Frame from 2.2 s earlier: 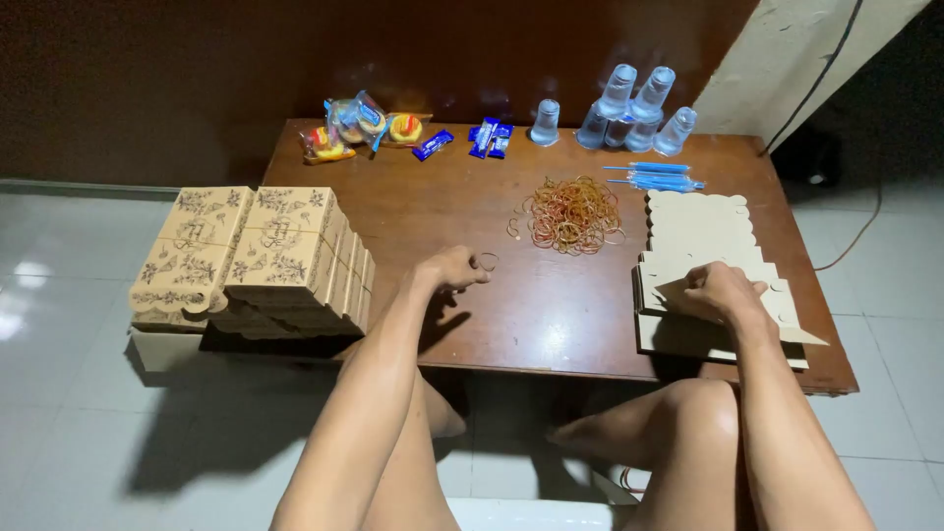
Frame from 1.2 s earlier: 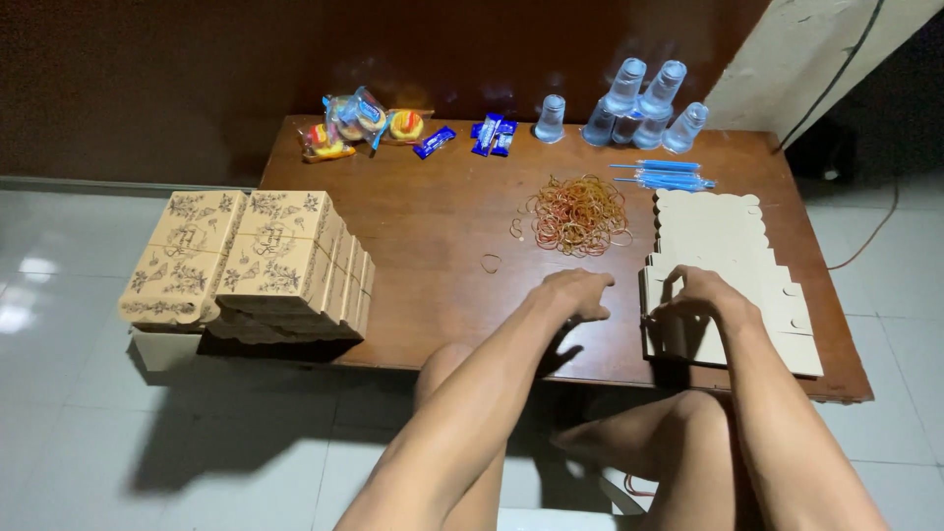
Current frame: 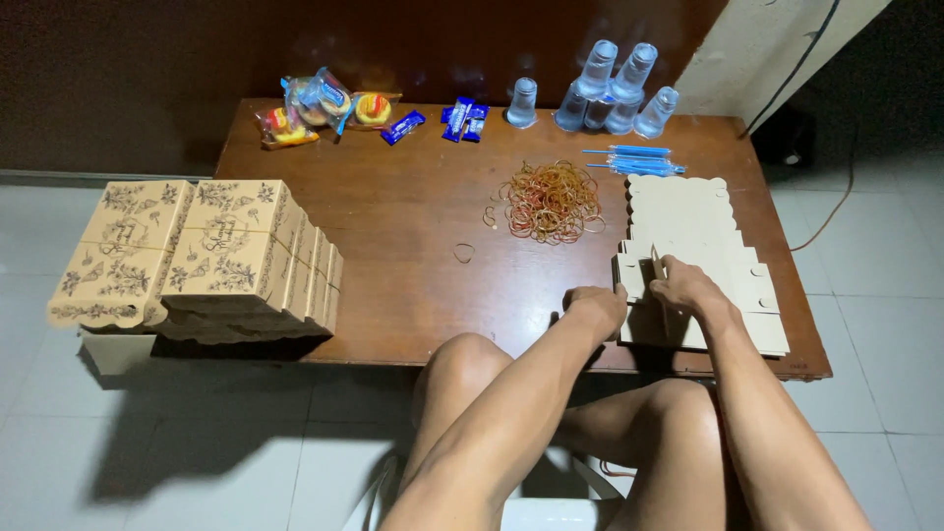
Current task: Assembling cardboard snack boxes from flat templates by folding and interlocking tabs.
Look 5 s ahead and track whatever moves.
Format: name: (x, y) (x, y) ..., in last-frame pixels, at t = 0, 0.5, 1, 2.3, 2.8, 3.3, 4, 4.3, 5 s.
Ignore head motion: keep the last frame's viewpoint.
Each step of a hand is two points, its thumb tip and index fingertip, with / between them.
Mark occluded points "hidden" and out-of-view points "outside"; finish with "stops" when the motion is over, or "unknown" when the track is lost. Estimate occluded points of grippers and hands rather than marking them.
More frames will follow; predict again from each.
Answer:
cardboard snack box template: (693, 263) (695, 261) (708, 246) (531, 242) (519, 254) stops
left hand: (600, 332)/(616, 287) (599, 329)/(617, 292) (604, 333)/(618, 304) (483, 246)/(485, 235) (468, 262)/(451, 259) (466, 303)/(444, 245) (479, 287)/(475, 237) (505, 299)/(476, 243) (486, 293)/(476, 249)
right hand: (651, 283)/(664, 269) (685, 271)/(688, 273) (719, 234)/(720, 242) (492, 276)/(503, 255) (479, 325)/(490, 318) (475, 338)/(493, 337) (483, 345)/(503, 325) (489, 336)/(510, 325) (496, 353)/(507, 312)

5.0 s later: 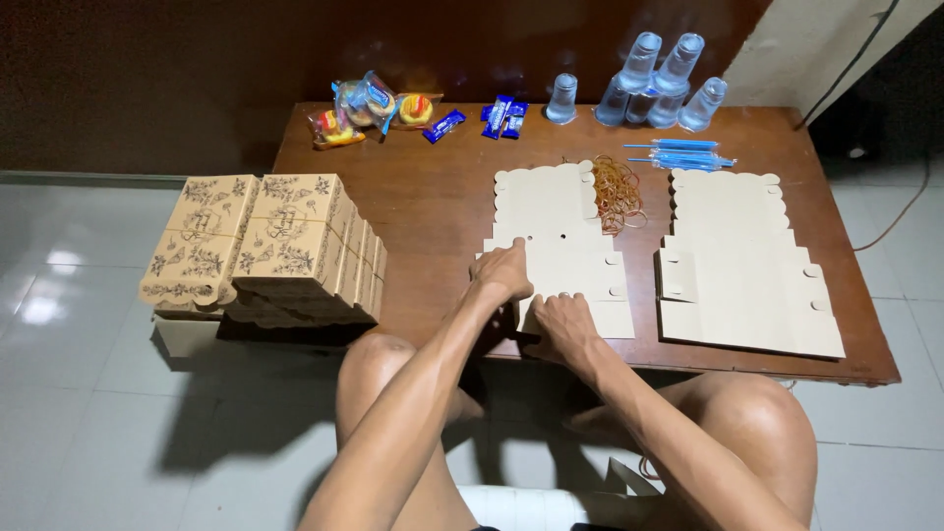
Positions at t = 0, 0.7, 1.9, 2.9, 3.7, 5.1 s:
left hand: (524, 290)/(515, 247) (508, 264)/(502, 239) (518, 279)/(522, 286) (540, 282)/(538, 290) stops
right hand: (534, 350)/(545, 310) (541, 316)/(550, 314) (535, 292)/(540, 293) (547, 289)/(544, 284) stops

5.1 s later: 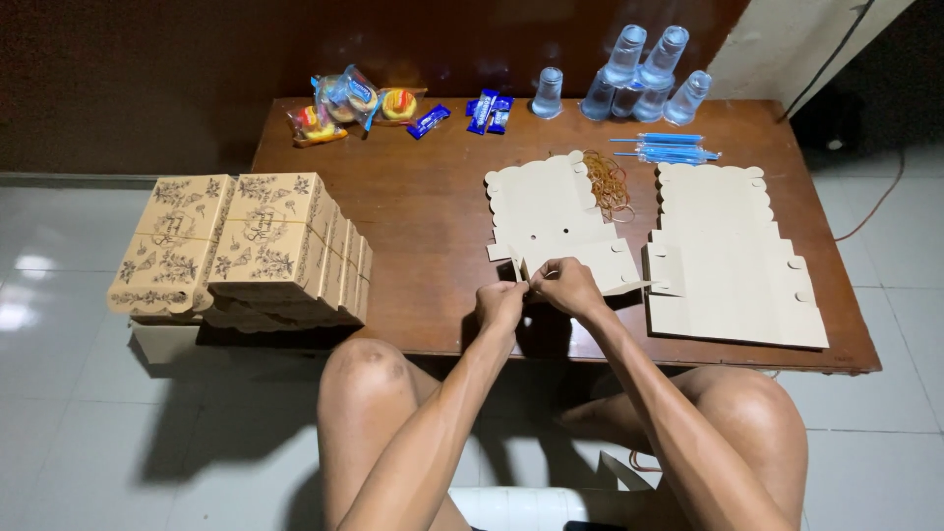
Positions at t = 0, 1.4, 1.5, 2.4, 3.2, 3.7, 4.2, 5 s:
cardboard snack box template: (553, 235) (554, 243) (555, 243) (540, 245) (534, 253) (530, 255) (526, 252) (526, 246)
left hand: (526, 286)/(524, 288) (514, 290)/(517, 289) (516, 290)/(518, 291) (513, 278)/(480, 254) (559, 303)/(552, 315) (562, 306)/(554, 323) (555, 310)/(553, 311) (544, 293)/(552, 298)
right hand: (535, 282)/(533, 285) (521, 288)/(520, 283) (520, 288)/(519, 283) (590, 253)/(599, 245) (580, 293)/(596, 312) (569, 316)/(577, 308) (577, 309)/(573, 293) (554, 306)/(562, 295)

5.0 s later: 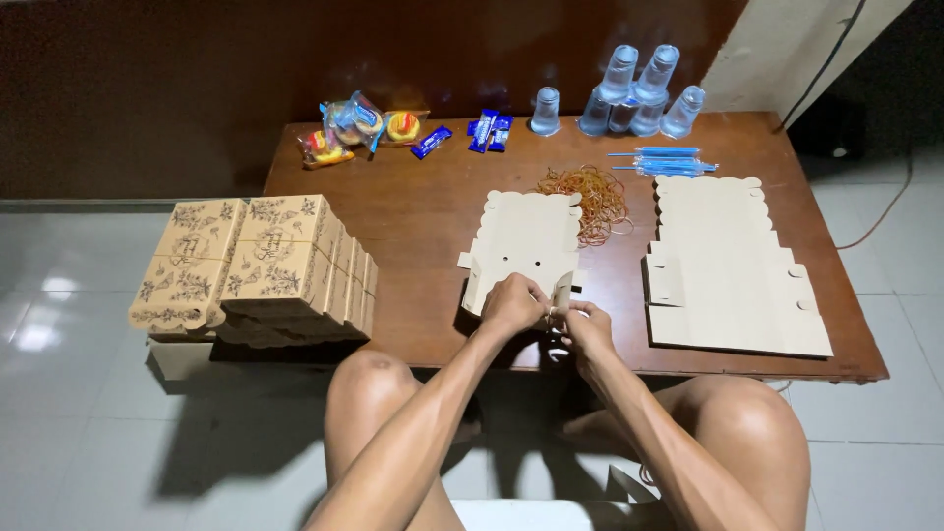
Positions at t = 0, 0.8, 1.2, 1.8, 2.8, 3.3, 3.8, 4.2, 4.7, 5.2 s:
cardboard snack box template: (524, 260) (516, 256) (517, 257) (515, 256) (514, 256) (515, 257) (521, 261) (521, 261) (530, 267) (542, 285)
left hand: (542, 305)/(550, 309) (541, 304)/(547, 308) (539, 302)/(546, 307) (543, 301)/(547, 302) (540, 305)/(547, 306) (542, 303)/(548, 303) (542, 310)/(552, 309) (549, 316)/(551, 308) (506, 280)/(499, 251) (498, 293)/(505, 298)
right hand: (554, 317)/(562, 306) (551, 312)/(565, 302) (551, 315)/(565, 302) (556, 314)/(561, 304) (557, 308)/(559, 301) (557, 301)/(560, 299) (549, 311)/(559, 324) (559, 315)/(566, 319) (565, 322)/(580, 320) (544, 320)/(552, 317)

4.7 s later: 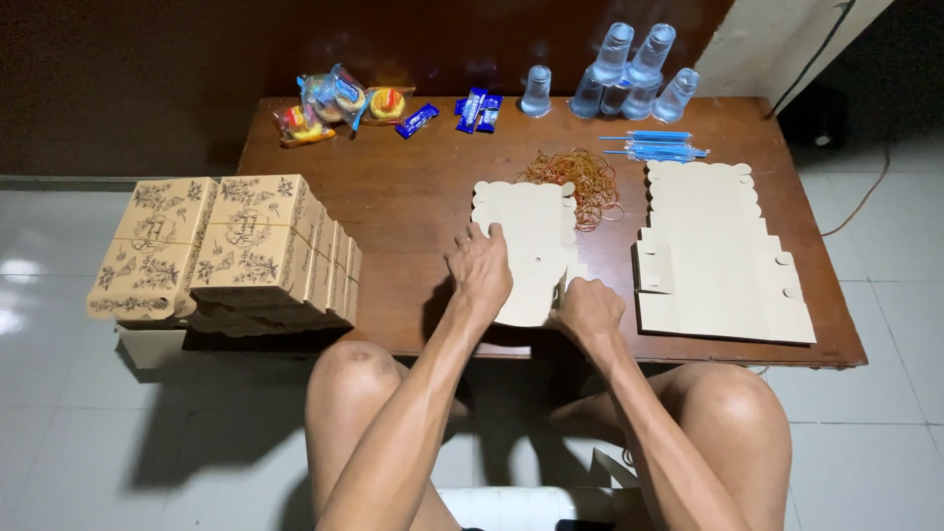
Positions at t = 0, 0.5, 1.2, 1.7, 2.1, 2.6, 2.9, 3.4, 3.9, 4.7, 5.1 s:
cardboard snack box template: (521, 254) (533, 272) (537, 270) (535, 273) (535, 272) (538, 271) (541, 267) (547, 271) (545, 269) (555, 279) (555, 282)
left hand: (496, 267)/(489, 237) (488, 281)/(495, 285) (476, 286)/(474, 276) (482, 279)/(475, 276) (496, 294)/(490, 289) (500, 269)/(509, 278) (513, 273)/(513, 275) (505, 294)/(508, 294) (502, 297)/(508, 297) (504, 288)/(505, 292) (510, 285)/(510, 287)
right hand: (555, 311)/(570, 308) (534, 308)/(542, 305) (509, 328)/(504, 296) (511, 334)/(506, 301) (511, 334)/(509, 297) (503, 322)/(500, 303) (495, 333)/(514, 316) (506, 333)/(517, 318) (508, 274)/(506, 275) (518, 291)/(520, 287) (514, 294)/(518, 288)

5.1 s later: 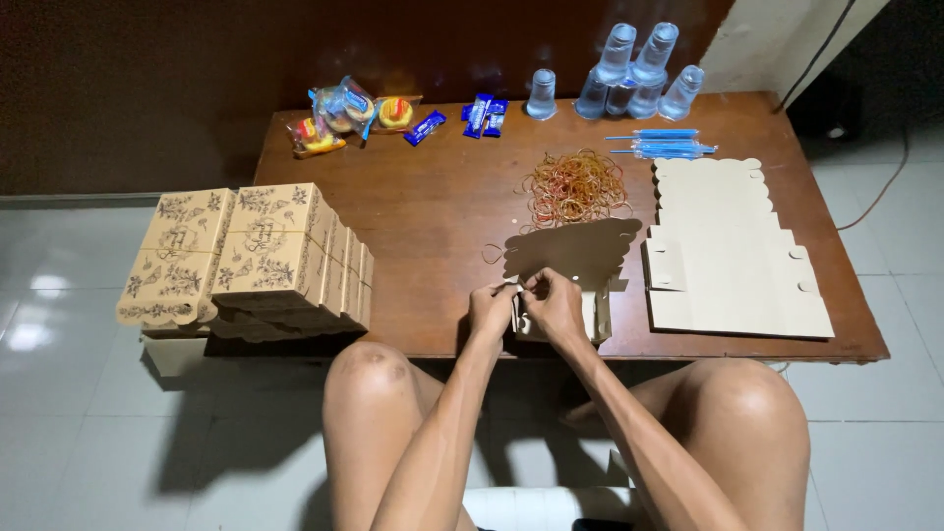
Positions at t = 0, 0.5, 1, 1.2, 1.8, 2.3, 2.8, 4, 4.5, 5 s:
cardboard snack box template: (563, 282) (563, 283) (560, 283) (560, 279) (556, 282) (548, 282) (550, 284) (548, 265) (526, 284) (522, 285)
left hand: (520, 286)/(519, 288) (517, 289)/(515, 293) (509, 287)/(506, 288) (513, 285)/(509, 284) (509, 292)/(507, 298) (503, 287)/(495, 292) (608, 318)/(584, 298) (567, 335)/(568, 329) (555, 281)/(555, 275) (553, 287)/(559, 288)
right hand: (523, 294)/(527, 288) (518, 292)/(522, 289) (518, 288)/(514, 285) (515, 286)/(522, 282) (516, 298)/(520, 295) (577, 284)/(584, 291) (604, 292)/(606, 285) (581, 294)/(584, 295) (566, 309)/(570, 307) (553, 299)/(578, 287)

